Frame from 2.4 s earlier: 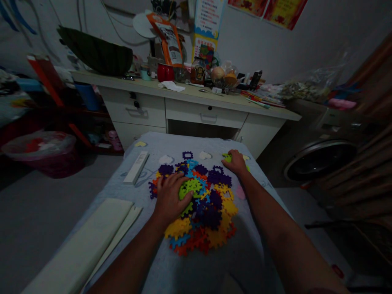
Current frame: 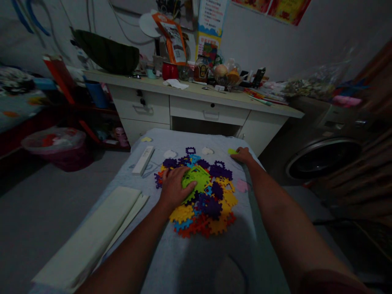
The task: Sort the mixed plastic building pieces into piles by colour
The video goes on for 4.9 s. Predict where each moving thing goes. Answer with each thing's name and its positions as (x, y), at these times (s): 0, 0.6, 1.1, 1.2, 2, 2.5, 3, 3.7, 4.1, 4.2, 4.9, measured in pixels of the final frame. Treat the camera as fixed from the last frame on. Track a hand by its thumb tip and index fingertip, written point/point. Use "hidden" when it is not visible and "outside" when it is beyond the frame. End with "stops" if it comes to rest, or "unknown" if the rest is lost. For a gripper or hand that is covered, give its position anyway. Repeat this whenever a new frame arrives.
heap of multicoloured plastic building pieces: (199, 194) (199, 194) (199, 194) (199, 194) (197, 194) (202, 192) (201, 192) (199, 193) (200, 193) (201, 192) (201, 183)
lime green plastic piece: (233, 152) (233, 153) (203, 167) hidden hidden hidden hidden hidden hidden hidden hidden
left hand: (194, 181)/(191, 170) (195, 181)/(191, 170) (191, 178)/(188, 169) (186, 176)/(185, 168) (194, 186)/(190, 169) (189, 182)/(184, 170) (200, 193)/(190, 170) (191, 185)/(192, 165) (184, 240)/(182, 188) (185, 240)/(182, 188) (209, 207)/(202, 173)
right hand: (231, 156)/(237, 152) (230, 156)/(235, 152) (202, 173)/(202, 161) (195, 184)/(195, 166) (197, 199)/(197, 185) (222, 177)/(224, 169) (209, 173)/(213, 162) (201, 187)/(197, 167) (227, 236)/(230, 187) (224, 237)/(227, 187) (213, 196)/(214, 174)

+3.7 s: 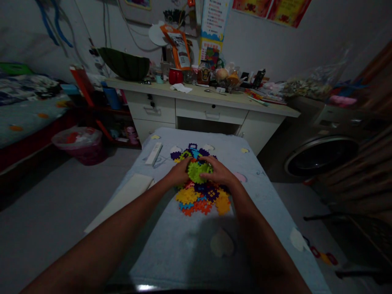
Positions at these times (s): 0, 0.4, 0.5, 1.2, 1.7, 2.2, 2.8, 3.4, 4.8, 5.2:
heap of multicoloured plastic building pieces: (200, 180) (201, 181) (202, 180) (202, 173) (201, 173) (199, 175) (203, 179) (202, 179) (205, 181) (206, 177)
left hand: (193, 175)/(194, 158) (188, 216)/(186, 176) (188, 217)/(186, 176) (208, 192)/(203, 164) unknown
right hand: (201, 175)/(199, 159) (223, 215)/(227, 177) (220, 216)/(224, 178) (212, 183)/(213, 166) (214, 160)/(216, 156) (217, 165)/(221, 159) (212, 167)/(214, 159) (220, 164)/(219, 165) unknown

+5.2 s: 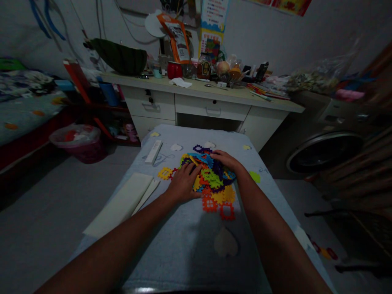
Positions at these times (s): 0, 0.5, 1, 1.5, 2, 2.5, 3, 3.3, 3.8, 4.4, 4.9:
left hand: (203, 196)/(202, 166) (194, 172)/(195, 157) (190, 200)/(182, 168) (195, 192)/(193, 164) (204, 183)/(202, 157) (194, 161)/(192, 150) (202, 196)/(193, 161) (200, 185)/(197, 160) (204, 169)/(204, 150) (204, 148)/(199, 142) (203, 159)/(199, 153)
right hand: (209, 155)/(209, 155) (215, 166)/(210, 161) (241, 180)/(239, 171) (215, 166)/(216, 163) (213, 163)/(212, 160) (219, 153)/(220, 151) (205, 156)/(210, 150) (202, 164)/(205, 155) (209, 157)/(208, 153) (221, 195)/(225, 170) (201, 187)/(203, 163)

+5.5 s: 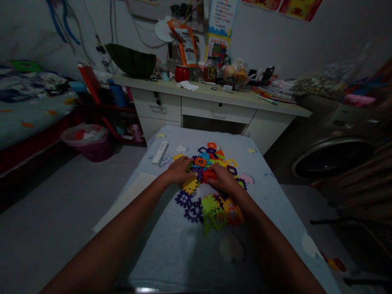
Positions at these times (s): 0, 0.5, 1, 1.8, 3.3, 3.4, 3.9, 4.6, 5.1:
left hand: (197, 174)/(194, 161) (197, 180)/(191, 160) (198, 178)/(192, 163) (190, 208)/(184, 171) (208, 206)/(206, 180) (212, 198)/(207, 178) (203, 158)/(202, 156) (211, 156)/(207, 156) (213, 169)/(213, 164)
right hand: (208, 179)/(208, 173) (212, 146)/(214, 144) unknown

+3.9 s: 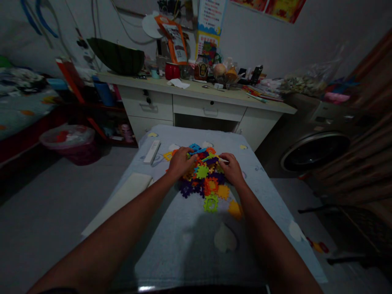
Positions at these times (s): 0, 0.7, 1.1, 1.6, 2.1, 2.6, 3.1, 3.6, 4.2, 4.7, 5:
left hand: (196, 155)/(195, 154) (204, 153)/(200, 154) (206, 166)/(206, 161) (185, 157)/(181, 152) (192, 158)/(191, 154) (198, 169)/(201, 155) (184, 212)/(177, 176) (202, 194)/(198, 164) (200, 216)/(193, 176) (203, 191)/(198, 166) (188, 159)/(183, 154)
right hand: (220, 162)/(218, 158) (219, 192)/(225, 175) (219, 173)/(217, 166) (218, 148)/(218, 148) (196, 151)/(197, 149) (210, 164)/(207, 162) (220, 171)/(224, 163) (215, 167)/(210, 162) (214, 196)/(221, 174) (217, 185)/(215, 174) (227, 161)/(226, 155)

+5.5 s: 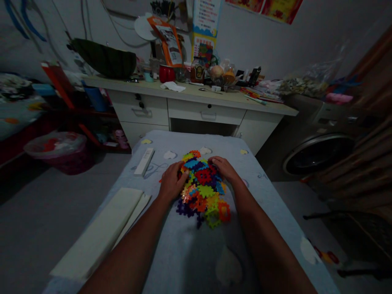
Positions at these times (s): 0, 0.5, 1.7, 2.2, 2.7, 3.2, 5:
orange plastic piece: hidden hidden hidden (221, 173) (224, 169) (234, 162) (241, 170)
left hand: (187, 171)/(184, 163) (182, 168)/(177, 164) (190, 173)/(190, 168) (178, 165)/(178, 166) stops
right hand: (212, 160)/(207, 163) (185, 155)/(188, 149) (222, 174)/(224, 170) (225, 178)/(220, 174) (228, 169)/(227, 167) (238, 164)/(237, 161) (238, 173)/(242, 170)

